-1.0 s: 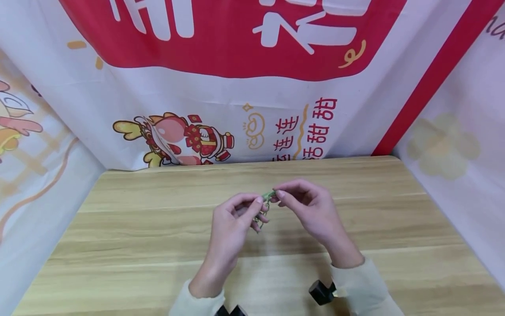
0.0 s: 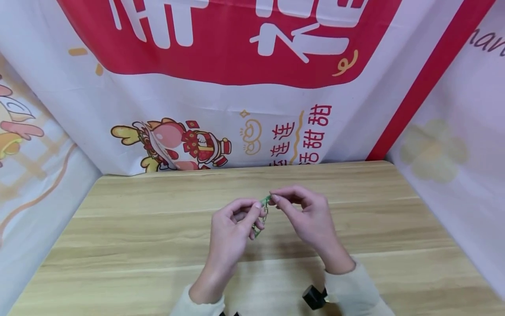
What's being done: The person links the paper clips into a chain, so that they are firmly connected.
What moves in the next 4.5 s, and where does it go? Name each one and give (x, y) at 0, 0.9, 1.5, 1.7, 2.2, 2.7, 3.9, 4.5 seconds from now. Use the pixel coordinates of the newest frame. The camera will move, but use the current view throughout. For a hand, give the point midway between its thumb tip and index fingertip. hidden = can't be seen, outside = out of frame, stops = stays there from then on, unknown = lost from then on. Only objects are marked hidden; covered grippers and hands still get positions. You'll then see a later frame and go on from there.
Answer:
green paper clip chain: (262, 215) (263, 218) (261, 219) (262, 219) (264, 220) (264, 221) (269, 234) (265, 228)
left hand: (259, 204) (257, 204) (258, 204) (258, 205) (261, 207) (260, 206) (259, 217) (254, 209)
right hand: (269, 196) (269, 197) (267, 200) (267, 200) (267, 200) (266, 205) (274, 223) (266, 210)

